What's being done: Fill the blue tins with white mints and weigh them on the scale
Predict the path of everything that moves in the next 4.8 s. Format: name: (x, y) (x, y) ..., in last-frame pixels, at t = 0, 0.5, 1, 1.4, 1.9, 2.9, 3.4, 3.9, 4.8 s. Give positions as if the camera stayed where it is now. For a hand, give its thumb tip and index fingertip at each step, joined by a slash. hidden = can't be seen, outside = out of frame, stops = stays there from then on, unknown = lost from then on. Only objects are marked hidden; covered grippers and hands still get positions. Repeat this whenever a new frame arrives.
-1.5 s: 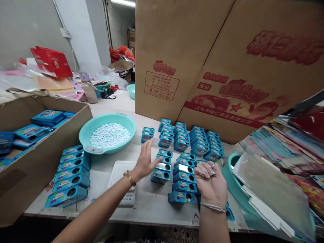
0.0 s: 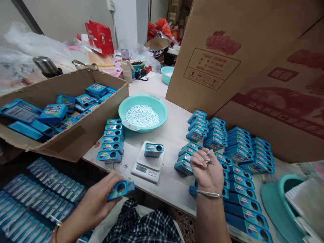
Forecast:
blue mint tin: (154, 150) (154, 150) (154, 150) (157, 149) (153, 148) (153, 147) (161, 149) (179, 168) (189, 176)
blue mint tin: (120, 190) (123, 174) (121, 170) (120, 169) (120, 169) (120, 169) (120, 169) (120, 169) (125, 173)
handful of white mints: (205, 161) (185, 147) (170, 140) (166, 139) (170, 138) (200, 153) (216, 163) (259, 186) (239, 182)
left hand: (120, 194)/(128, 184) (123, 175)/(123, 163) (124, 174)/(115, 158) (160, 150)/(158, 138) (155, 150)/(150, 135) (137, 153)/(140, 142) (160, 147)/(162, 149) (173, 170)/(181, 166) (124, 176)/(128, 167)
right hand: (209, 149)/(211, 154) (189, 138)/(188, 140) (175, 131)/(172, 135) (171, 128)/(168, 133) (177, 128)/(173, 133) (206, 143)/(203, 148) (224, 151)/(221, 157) (268, 177)/(268, 183) (247, 170)/(247, 176)

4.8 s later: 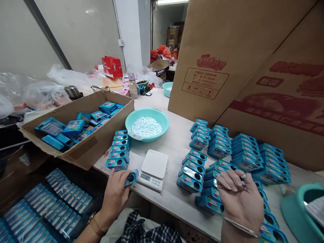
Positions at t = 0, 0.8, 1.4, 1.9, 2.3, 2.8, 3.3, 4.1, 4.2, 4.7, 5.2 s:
blue mint tin: (131, 178) (154, 158) (154, 158) (156, 157) (155, 156) (152, 156) (152, 156) (153, 157) (154, 157) (157, 157) (171, 173)
handful of white mints: (237, 184) (173, 153) (168, 148) (161, 146) hidden hidden hidden hidden hidden hidden hidden
left hand: (129, 181)/(133, 171) (120, 162)/(115, 153) (139, 165)/(135, 153) (160, 159)/(158, 148) (157, 158)/(155, 145) (127, 183)/(125, 173) (125, 183)/(122, 173) (148, 153)/(149, 153) (147, 153)/(148, 154) (156, 151)/(156, 153) (169, 177)/(177, 172)
right hand: (243, 172)/(243, 177) (176, 144)/(175, 146) (170, 139)/(170, 143) (166, 138)/(163, 143) (163, 141)/(158, 144) (184, 141)/(181, 144) (145, 129)/(146, 122) (151, 132)/(149, 131) (152, 143)/(151, 143) (192, 159)/(189, 156) (285, 217)/(271, 209)

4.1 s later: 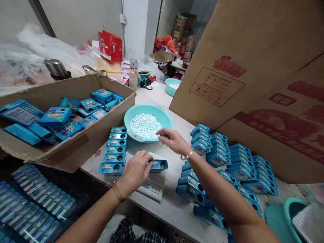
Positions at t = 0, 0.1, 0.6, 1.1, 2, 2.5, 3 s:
blue mint tin: (191, 183) (191, 183) (191, 183) (191, 183) (191, 183) (197, 172) (213, 190)
blue mint tin: (191, 194) (191, 194) (191, 194) (191, 194) (191, 194) (197, 181) (211, 202)
blue mint tin: (157, 165) (158, 165) (161, 165) (175, 184) (188, 199) (194, 190) (211, 214)
blue mint tin: (201, 162) (201, 162) (201, 162) (201, 162) (201, 162) (207, 161) (217, 166)
blue mint tin: (200, 169) (200, 169) (200, 169) (200, 169) (200, 169) (202, 165) (213, 170)
blue mint tin: (200, 177) (200, 177) (200, 177) (200, 177) (200, 177) (208, 178) (215, 179)
blue mint tin: (207, 215) (207, 215) (207, 215) (207, 215) (207, 215) (207, 215) (230, 227)
left hand: (152, 162)/(153, 161) (152, 161)/(152, 162) (163, 160)/(162, 162) (175, 191)/(185, 186) (194, 143)/(197, 152) (220, 153)/(220, 163) (232, 160)/(234, 173)
right hand: (158, 137)/(155, 135) (160, 151)/(157, 149) (211, 178)/(204, 172) outside/(280, 233) (159, 191)/(174, 172) unknown

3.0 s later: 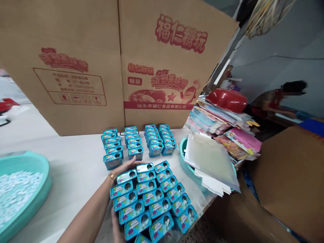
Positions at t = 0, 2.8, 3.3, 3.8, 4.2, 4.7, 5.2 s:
blue mint tin: (132, 211) hidden outside stops
blue mint tin: (138, 225) hidden hidden hidden (147, 235) stops
blue mint tin: (143, 239) hidden hidden hidden hidden outside outside
blue mint tin: (113, 160) outside outside outside outside outside outside
blue mint tin: (127, 176) hidden (130, 184) stops
blue mint tin: (122, 189) hidden hidden (125, 203) stops
blue mint tin: (125, 200) hidden hidden (131, 212) stops
handful of white mints: hidden hidden hidden hidden (16, 189) outside outside
left hand: (137, 155)/(147, 164) outside outside unknown
right hand: outside/(115, 208) outside outside unknown

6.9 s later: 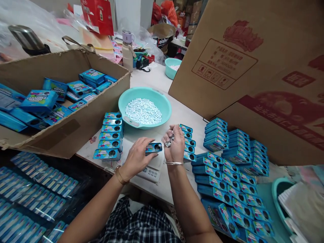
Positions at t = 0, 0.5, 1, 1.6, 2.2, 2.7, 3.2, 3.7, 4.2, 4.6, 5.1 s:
blue mint tin: (153, 148) (153, 148) (151, 149) (154, 149) (153, 153) (153, 153) (180, 123) (178, 116) (177, 113) stops
blue mint tin: (186, 129) (186, 129) (186, 129) (186, 129) (186, 129) (186, 129) (186, 129) (186, 129) (187, 123) (188, 119) (160, 152)
handful of white mints: (170, 138) (167, 139) (201, 147) (202, 158) (209, 166) (214, 173) (227, 181) (233, 182) (237, 190) (244, 197) (204, 159)
left hand: (156, 153)/(156, 141) (157, 152)/(157, 142) (135, 153)/(131, 136) (147, 149)/(149, 146) (184, 153)/(184, 152) (145, 143)/(146, 135) (175, 126)/(180, 121) (189, 112)/(192, 107) (192, 130)/(191, 124) (191, 120)/(195, 113) (159, 151)/(166, 131)
right hand: (178, 124)/(172, 128) (174, 124)/(169, 128) (210, 132)/(208, 135) (207, 143)/(205, 146) unknown

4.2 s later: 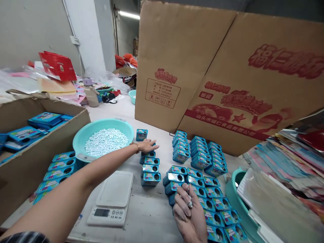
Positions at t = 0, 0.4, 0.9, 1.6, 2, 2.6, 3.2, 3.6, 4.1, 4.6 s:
blue mint tin: (149, 144) (141, 142) (108, 186) (100, 181) (113, 181) (112, 181) (112, 182) (112, 182) (112, 181) (108, 183)
handful of white mints: (189, 202) (190, 209) (155, 179) (135, 166) (125, 166) (132, 164) (163, 174) (155, 174) (142, 170) (138, 176)
left hand: (155, 149)/(155, 144) (144, 142)/(148, 135) (109, 186)/(113, 161) (102, 190)/(104, 164) (117, 191)/(119, 171) (116, 186)/(117, 169) (90, 182)/(96, 170) (102, 182)/(107, 175) (106, 181)/(107, 182) (114, 171)/(119, 166)
right hand: (189, 186)/(187, 190) (188, 189)/(188, 195) (152, 167)/(158, 170) (136, 154)/(135, 158) (127, 152)/(126, 157) (134, 152)/(133, 158) (163, 161)/(166, 165) (156, 160)/(156, 165) (143, 158)/(142, 163) (139, 163)/(142, 166)

